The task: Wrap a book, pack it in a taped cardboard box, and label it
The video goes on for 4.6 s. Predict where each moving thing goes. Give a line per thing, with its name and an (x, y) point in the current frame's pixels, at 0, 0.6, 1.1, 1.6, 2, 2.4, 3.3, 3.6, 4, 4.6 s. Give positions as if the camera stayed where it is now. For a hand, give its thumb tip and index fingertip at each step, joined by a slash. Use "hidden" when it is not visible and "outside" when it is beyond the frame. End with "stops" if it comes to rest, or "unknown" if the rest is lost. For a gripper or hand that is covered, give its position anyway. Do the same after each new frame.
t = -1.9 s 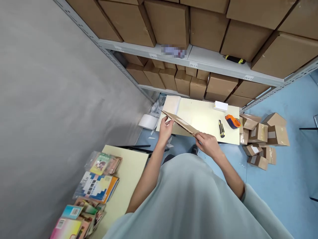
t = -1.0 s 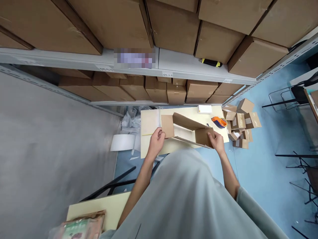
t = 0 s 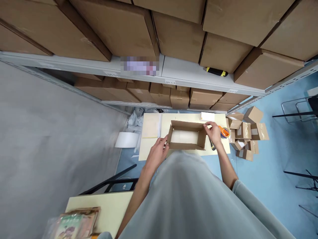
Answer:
orange and blue tape dispenser: (224, 132) (224, 132) (224, 132) (222, 130) (222, 130) (222, 130) (222, 130) (222, 130) (218, 127) (188, 138)
left hand: (168, 144)/(170, 135) (178, 146)/(176, 140) (175, 138)/(175, 131) (176, 135)/(175, 128) (178, 131)/(173, 127) (179, 128)/(175, 122) (180, 127)/(176, 123) (181, 131)/(177, 127) (180, 135)/(176, 130) (180, 135)/(176, 130)
right hand: (204, 124)/(204, 125) (201, 131)/(199, 132) (206, 133)/(206, 130) (220, 132)/(221, 133) (202, 130)/(201, 128) (202, 128)/(201, 124) (218, 133)/(220, 131) (220, 135)/(222, 134) (216, 132)/(217, 134) (191, 140)/(196, 139)

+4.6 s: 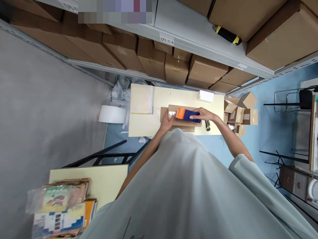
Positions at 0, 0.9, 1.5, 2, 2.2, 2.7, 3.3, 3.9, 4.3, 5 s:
orange and blue tape dispenser: (188, 116) (188, 120) (188, 119) (187, 117) (186, 118) (182, 118) (184, 117) (184, 113) (181, 110) (183, 108)
left hand: (175, 113)/(170, 108) (177, 116)/(177, 117) (176, 116)/(176, 116) (177, 116)/(176, 114) (177, 116)/(176, 115) (170, 115)/(169, 116) (161, 113)/(159, 114) (162, 112)/(160, 112) (156, 109)/(156, 110) (157, 106)/(157, 107)
right hand: (189, 119)/(193, 119) (189, 123)/(194, 122) (188, 122)/(194, 121) (188, 122)/(194, 121) (187, 122)/(192, 121) (185, 122)/(191, 123) (187, 120)/(195, 121) (186, 116)/(193, 118) (185, 114)/(195, 115) (187, 112)/(198, 113)

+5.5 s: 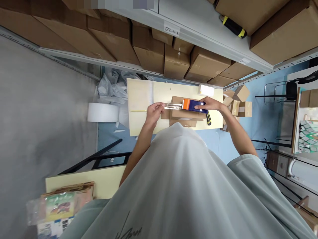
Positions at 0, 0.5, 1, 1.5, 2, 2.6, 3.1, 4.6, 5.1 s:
brown cardboard box: (186, 112) (186, 112) (186, 112) (186, 114) (188, 115) (191, 112) (190, 111) (192, 111) (193, 111)
orange and blue tape dispenser: (194, 105) (191, 108) (190, 110) (191, 112) (193, 112) (198, 110) (220, 112) (218, 106) (216, 107)
left hand: (166, 104)/(164, 105) (167, 106)/(164, 108) (169, 109)/(166, 111) (171, 111)/(169, 112) (186, 125)/(175, 102) (181, 118)/(174, 102) (181, 118)/(173, 102) (186, 120)/(174, 101) (188, 120)/(176, 102)
right hand: (194, 109)/(200, 109) (192, 110)/(198, 112) (190, 112)/(198, 114) (189, 115)/(196, 115) (190, 115)/(198, 115) (195, 114)/(199, 112) (219, 115)/(223, 117) (215, 109)/(216, 108) (202, 115)/(202, 106)

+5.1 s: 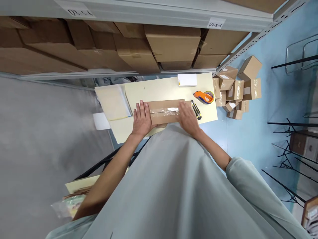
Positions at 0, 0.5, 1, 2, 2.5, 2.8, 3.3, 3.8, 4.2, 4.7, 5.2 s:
brown cardboard box: (165, 112) (172, 111) (170, 109) (168, 108) (164, 101) (167, 107) (166, 102) (169, 110) (165, 108) (168, 111) (168, 112)
left hand: (165, 122)/(146, 103) (163, 123)/(148, 103) (168, 126)/(164, 108) (148, 105)/(149, 101) (143, 122)/(140, 114) (150, 123)/(148, 119) (150, 121)/(144, 112) (139, 123)/(140, 119) (130, 120)/(133, 113) (146, 126)/(144, 123) (155, 127)/(139, 112)
right hand: (178, 114)/(178, 103) (180, 115)/(186, 105) (164, 119)/(164, 107) (178, 102)/(179, 97) (178, 117)/(179, 106) unknown

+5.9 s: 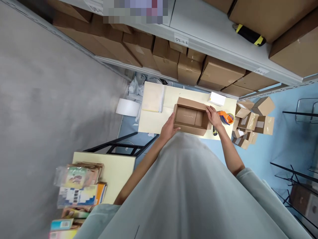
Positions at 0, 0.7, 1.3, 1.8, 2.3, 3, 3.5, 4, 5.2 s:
brown cardboard box: (191, 117) (203, 122) (203, 122) (203, 122) (203, 122) (203, 122) (203, 122) (203, 122) (189, 118)
book wrapped in white foam: (153, 98) (153, 98) (152, 98) (144, 91) (183, 114) (206, 121) (201, 122) (202, 124) (195, 116)
left hand: (181, 128)/(175, 113) (149, 106)/(147, 101) (146, 103)/(145, 99) (136, 93)/(138, 93) (171, 115)/(171, 112) (195, 120)/(193, 116) (194, 124)/(190, 118) (191, 128)/(189, 121) (183, 129)/(172, 111)
right hand: (207, 110)/(206, 106) (163, 101)/(164, 98) (155, 101)/(158, 102) (142, 95)/(149, 95) (196, 118)/(199, 111) (219, 122)/(214, 123) (221, 121)/(220, 117) (207, 130)/(211, 127) (201, 116)/(197, 112)

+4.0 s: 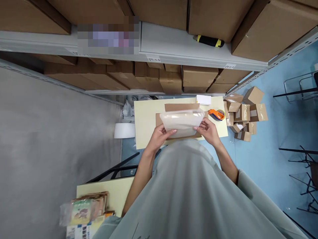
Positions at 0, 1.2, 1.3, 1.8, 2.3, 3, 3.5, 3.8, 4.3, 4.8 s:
book wrapped in white foam: (182, 123) (179, 118) (179, 121) (179, 122) (181, 121) (184, 116) (184, 116) (184, 116) (184, 116) hidden
left hand: (177, 130)/(176, 125) (177, 135)/(163, 121) (177, 135)/(163, 122) (177, 135)/(164, 121) (176, 135)/(163, 121) (177, 141)/(172, 124) (171, 131)/(166, 119) (172, 125)/(163, 112) (172, 126)/(170, 113) (171, 121)/(170, 119)
right hand: (192, 128)/(197, 124) (188, 117)/(185, 115) (187, 119)/(183, 117) (183, 119)/(181, 117) (185, 123)/(182, 115) (204, 131)/(197, 125) (198, 129)/(197, 124) (198, 121)/(201, 114) (197, 120)/(198, 112) (197, 117)/(198, 117)

